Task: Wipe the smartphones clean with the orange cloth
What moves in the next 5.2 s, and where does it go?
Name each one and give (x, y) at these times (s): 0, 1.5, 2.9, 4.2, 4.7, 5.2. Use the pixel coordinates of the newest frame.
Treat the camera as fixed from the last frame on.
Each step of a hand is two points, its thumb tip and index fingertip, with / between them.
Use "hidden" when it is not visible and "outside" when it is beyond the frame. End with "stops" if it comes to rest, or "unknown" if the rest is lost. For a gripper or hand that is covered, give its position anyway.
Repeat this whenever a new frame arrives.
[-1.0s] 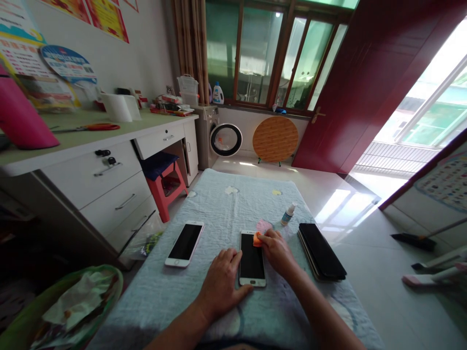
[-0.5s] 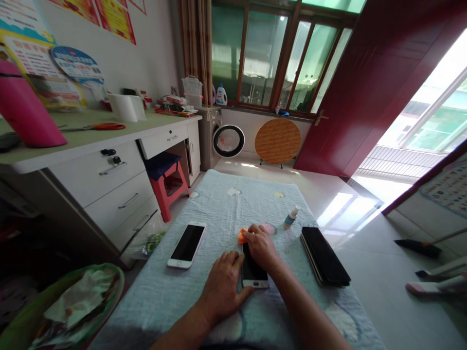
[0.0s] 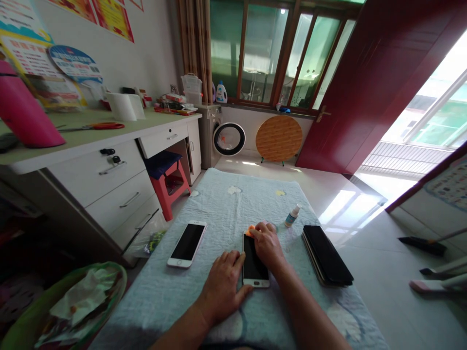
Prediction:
orange cloth: (250, 231) (248, 234) (258, 232) (273, 265) (266, 267) (264, 237)
right hand: (254, 234)/(249, 238) (251, 233)/(247, 239) (261, 234)/(255, 236) (274, 271)/(266, 268) (271, 263)/(266, 267) (267, 233)/(265, 233)

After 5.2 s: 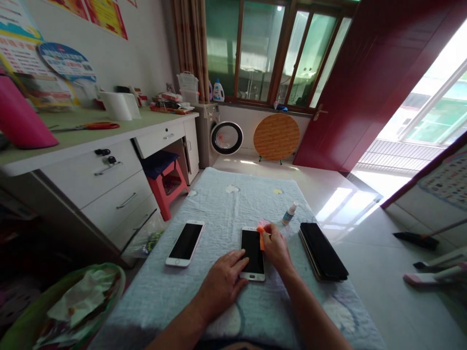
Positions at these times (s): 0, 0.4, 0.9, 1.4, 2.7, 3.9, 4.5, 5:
orange cloth: (261, 235) (261, 241) (267, 278) (271, 259) (241, 226) (250, 229) (243, 261) (255, 228)
left hand: (245, 280)/(250, 260) (245, 279)/(251, 260) (243, 279)/(251, 261) (245, 278)/(251, 260) (245, 281)/(250, 260) (243, 279)/(250, 263) (244, 276)/(243, 285) (243, 275)/(240, 280)
right hand: (264, 231)/(262, 231) (265, 245)/(263, 240) (267, 279)/(266, 277) (271, 262)/(270, 263) (246, 223)/(240, 220) (255, 232)/(248, 234) (247, 259)/(242, 270) (259, 226)/(254, 229)

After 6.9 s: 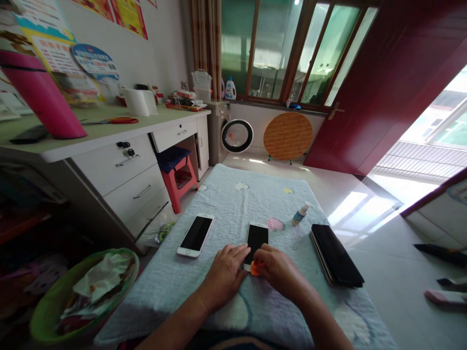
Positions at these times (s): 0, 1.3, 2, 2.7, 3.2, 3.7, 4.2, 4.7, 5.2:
orange cloth: (255, 267) (263, 256) (255, 250) (265, 270) (245, 265) (263, 262) (251, 245) (258, 267) (270, 271)
right hand: (259, 265)/(256, 270) (266, 251)/(265, 253) (257, 253)/(252, 262) (274, 272)/(266, 283) (250, 269)/(247, 278) (269, 264)/(262, 273) (253, 249)/(250, 258) (265, 269)/(258, 280) (278, 272)/(271, 284)

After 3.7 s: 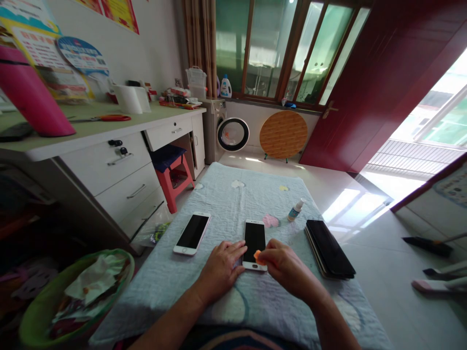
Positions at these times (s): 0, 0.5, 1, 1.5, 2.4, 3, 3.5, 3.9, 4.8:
orange cloth: (259, 257) (248, 241) (255, 263) (267, 265) (263, 264) (259, 233) (261, 237) (254, 259) (262, 215)
left hand: (242, 268)/(249, 249) (242, 267)/(247, 241) (246, 267)/(252, 251) (245, 270)/(252, 251) (248, 267)/(251, 250) (250, 269)/(242, 259) (248, 262)/(245, 248) (246, 257)/(242, 252) (246, 257)/(247, 259)
right hand: (265, 259)/(259, 267) (250, 245)/(247, 254) (261, 264)/(255, 275) (274, 266)/(268, 278) (270, 264)/(261, 273) (260, 234)/(256, 236) (262, 241)/(255, 241) (261, 261)/(250, 262) (264, 218)/(255, 217)

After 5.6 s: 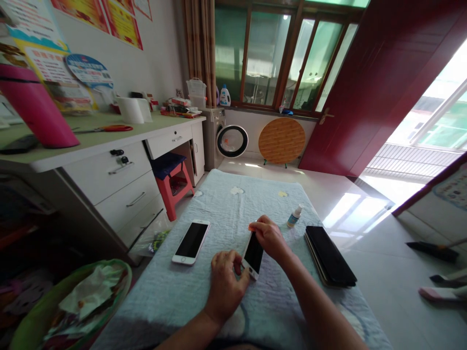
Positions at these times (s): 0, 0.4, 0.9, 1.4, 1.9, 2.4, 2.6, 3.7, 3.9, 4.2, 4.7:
orange cloth: (253, 228) (258, 221) (261, 230) (269, 231) (272, 251) (275, 285) (267, 282) (261, 283) (255, 285) (256, 282) (258, 279)
left hand: (244, 267)/(242, 270) (244, 269)/(241, 271) (249, 278)/(245, 273) (255, 282)/(257, 263) (256, 282)/(254, 261) (253, 280)/(253, 260) (246, 268)/(253, 258) (245, 268)/(254, 263) (245, 269)/(254, 263) (246, 269)/(255, 263) (241, 275)/(254, 263)
right hand: (256, 230)/(247, 230) (259, 223)/(254, 223) (262, 230)/(258, 231) (269, 232)/(267, 235) (273, 253)/(268, 254) (279, 285)/(270, 289) (275, 284)/(266, 290) (267, 280)/(261, 288) (263, 282)/(255, 288) (250, 277)/(247, 282) (263, 279)/(259, 283)

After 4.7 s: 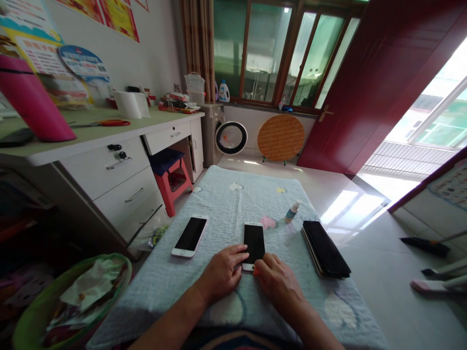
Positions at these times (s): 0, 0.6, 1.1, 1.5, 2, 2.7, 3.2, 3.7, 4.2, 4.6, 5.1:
orange cloth: (256, 271) (255, 273) (254, 274) (260, 273) (268, 272) (261, 255) (261, 221) (266, 237) (261, 232) (263, 220) (265, 241)
left hand: (239, 268)/(252, 256) (243, 265)/(254, 258) (240, 264)/(252, 256) (243, 265)/(253, 259) (239, 264)/(252, 256) (244, 272)/(251, 258) stops
right hand: (260, 271)/(257, 275) (244, 268)/(242, 272) (257, 271)/(255, 277) (243, 268)/(241, 272) (273, 269)/(269, 274) (263, 254)/(259, 255) (263, 222)/(261, 222) (268, 234)/(266, 236) (263, 231)/(261, 231) (266, 218)/(263, 219) (265, 237)/(268, 242)

